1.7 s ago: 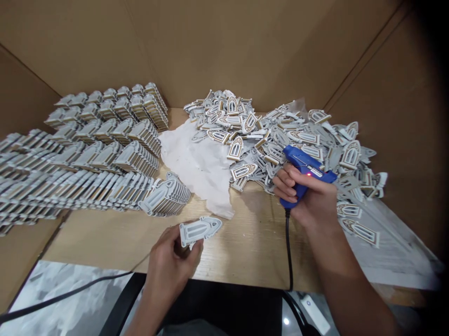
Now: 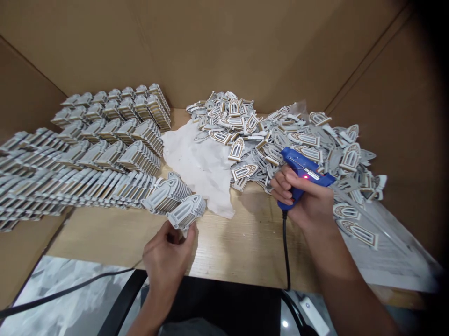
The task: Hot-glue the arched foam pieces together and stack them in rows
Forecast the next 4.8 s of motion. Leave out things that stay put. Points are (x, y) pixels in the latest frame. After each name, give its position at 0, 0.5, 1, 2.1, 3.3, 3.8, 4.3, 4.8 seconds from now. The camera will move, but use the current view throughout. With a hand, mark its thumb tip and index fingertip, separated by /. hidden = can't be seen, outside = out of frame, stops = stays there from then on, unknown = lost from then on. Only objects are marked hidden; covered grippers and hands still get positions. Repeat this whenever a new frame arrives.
blue hot glue gun: (303, 170) (301, 170) (261, 198) (328, 223) (278, 226) (263, 229) (291, 226) (283, 231)
white and gold arched foam piece: (244, 173) (244, 173) (244, 173) (253, 181) (239, 214) (234, 212) (233, 214) (233, 216)
left hand: (192, 224)/(181, 240) (192, 231)/(179, 232) (215, 255)/(212, 274) (251, 186)/(250, 183) (257, 221)/(247, 220) (252, 219)/(247, 220) (248, 216)/(243, 224) (248, 218)/(247, 215)
right hand: (286, 179)/(295, 181) (274, 172)/(287, 181) (256, 206)/(261, 204) (303, 213)/(303, 214) (260, 226)/(260, 221) (247, 230)/(247, 220) (267, 221)/(264, 222) (264, 235)/(259, 243)

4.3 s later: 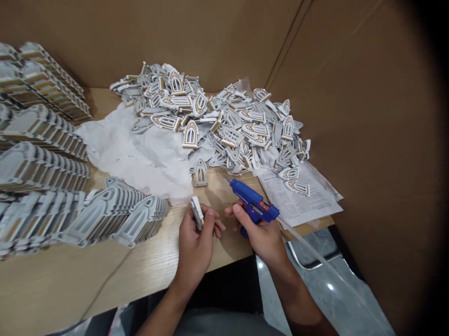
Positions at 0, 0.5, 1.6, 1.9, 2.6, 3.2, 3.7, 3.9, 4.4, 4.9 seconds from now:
blue hot glue gun: (254, 203) (248, 210) (253, 199) (263, 198) (271, 198) (282, 200) (271, 202) (262, 203) (255, 209) (246, 212)
white and gold arched foam piece: (198, 213) (199, 214) (211, 221) (199, 216) (202, 220) (210, 211) (221, 213) (221, 214) stops
small translucent plastic strip: hidden hidden (227, 220) (227, 215) (232, 214) (239, 214) (235, 208) hidden hidden hidden
left hand: (215, 207)/(213, 215) (215, 209)/(214, 204) (226, 215)/(227, 212) (222, 212)/(223, 217) (225, 220)/(223, 220) (219, 212)/(216, 215) (229, 220)/(230, 216) (228, 220)/(228, 214) (228, 222)/(229, 212) (227, 219)/(229, 210)
right hand: (234, 205)/(232, 206) (233, 220)/(231, 229) (229, 212)/(240, 211) (233, 206)/(242, 211) (239, 205)/(248, 212) (248, 206)/(260, 212) (240, 204)/(247, 212) (236, 206)/(245, 211) (233, 212)/(240, 214) (228, 216)/(232, 215)

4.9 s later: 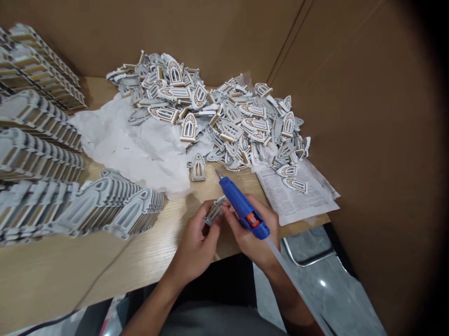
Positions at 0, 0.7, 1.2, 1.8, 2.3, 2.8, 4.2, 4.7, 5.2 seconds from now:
blue hot glue gun: (243, 207) (244, 207) (264, 226) (252, 229) (248, 226) (248, 226) (279, 223) (255, 233) (248, 232)
white and gold arched foam piece: (216, 211) (216, 208) (208, 206) (208, 209) (210, 208) (210, 207) (209, 209) (204, 223) (207, 224)
left hand: (223, 214)/(226, 206) (222, 211)/(225, 210) (214, 205)/(211, 210) (214, 208)/(214, 199) (215, 211)/(216, 200) (214, 210)/(215, 199) (215, 214)/(209, 213) (208, 214)/(205, 223) (210, 216)/(208, 226)
right hand: (225, 210)/(229, 210) (228, 205)/(232, 208) (240, 230)/(243, 234) (237, 238)/(238, 247) (234, 232)/(235, 243) (230, 232)/(228, 235) (263, 224)/(253, 229) (243, 243)/(242, 249) (232, 239)/(236, 244)

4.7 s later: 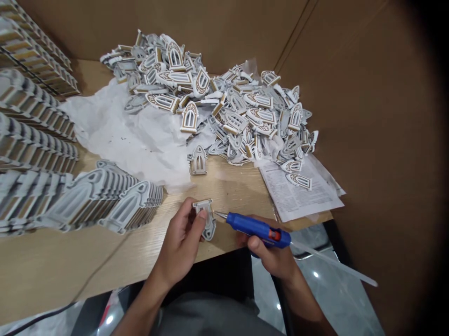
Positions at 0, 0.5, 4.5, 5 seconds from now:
blue hot glue gun: (257, 230) (250, 228) hidden (267, 193)
white and gold arched foam piece: (205, 218) (208, 219) (126, 210) (126, 210)
left hand: (209, 209)/(206, 218) (211, 211)/(209, 221) (123, 228)/(100, 210) (206, 198)/(211, 181)
right hand: (245, 239)/(243, 244) (234, 235)/(237, 240) unknown

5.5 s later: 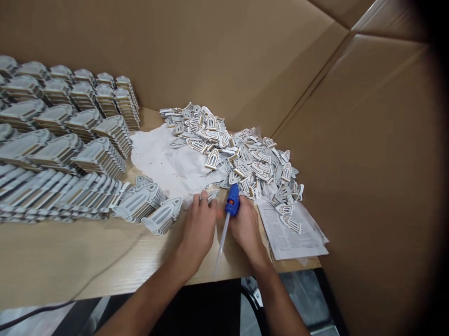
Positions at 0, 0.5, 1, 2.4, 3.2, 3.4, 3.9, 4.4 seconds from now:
blue hot glue gun: (232, 200) (244, 208) (245, 224) (245, 226) (241, 250) (243, 253) (241, 242) (244, 232)
white and gold arched foam piece: (210, 196) (210, 205) (207, 236) (202, 245) (197, 249) (195, 252) (195, 253) (199, 254)
left hand: (207, 211)/(213, 207) (201, 220)/(212, 210) (208, 232)/(213, 224) (209, 228)/(208, 227) (207, 220)/(209, 235) (207, 220)/(209, 236) (208, 221)/(206, 237) (212, 224)/(210, 238)
right hand: (233, 210)/(232, 206) (235, 219)/(236, 215) (225, 225)/(235, 230) (223, 228)/(231, 232) (232, 237)/(226, 238) (228, 238)/(225, 239) (223, 234)/(222, 237) (222, 226)/(228, 232)

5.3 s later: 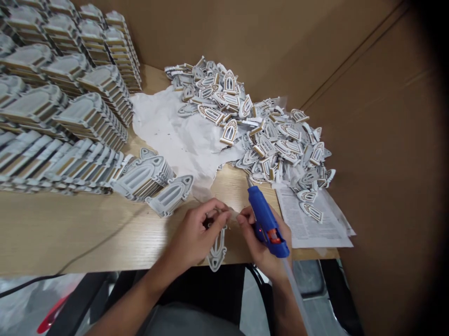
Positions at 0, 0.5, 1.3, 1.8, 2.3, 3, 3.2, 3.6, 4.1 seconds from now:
blue hot glue gun: (266, 221) (278, 224) (267, 225) (266, 227) (275, 223) (261, 234) (268, 222) (289, 219) (258, 210)
white and gold arched foam piece: (217, 247) (216, 236) (216, 250) (215, 252) (216, 244) (226, 229) (231, 226) (227, 206) (228, 208)
small translucent plastic strip: (233, 218) (238, 216) (234, 218) (234, 219) hidden hidden hidden (246, 207) (230, 209)
left hand: (230, 214)/(229, 218) (217, 201)/(217, 210) (229, 215)/(226, 225) (226, 221)/(224, 228) (219, 212)/(221, 219) (222, 203)/(222, 207) (233, 216)/(232, 215) (229, 214)/(228, 200) (227, 215)/(230, 201)
right hand: (240, 219)/(250, 225) (247, 216)/(257, 227) (240, 220)/(248, 227) (243, 218)/(251, 226) (245, 215)/(254, 223) (240, 220)/(247, 230) (246, 211)/(252, 217) (255, 209)/(261, 210) (237, 209)/(242, 209)

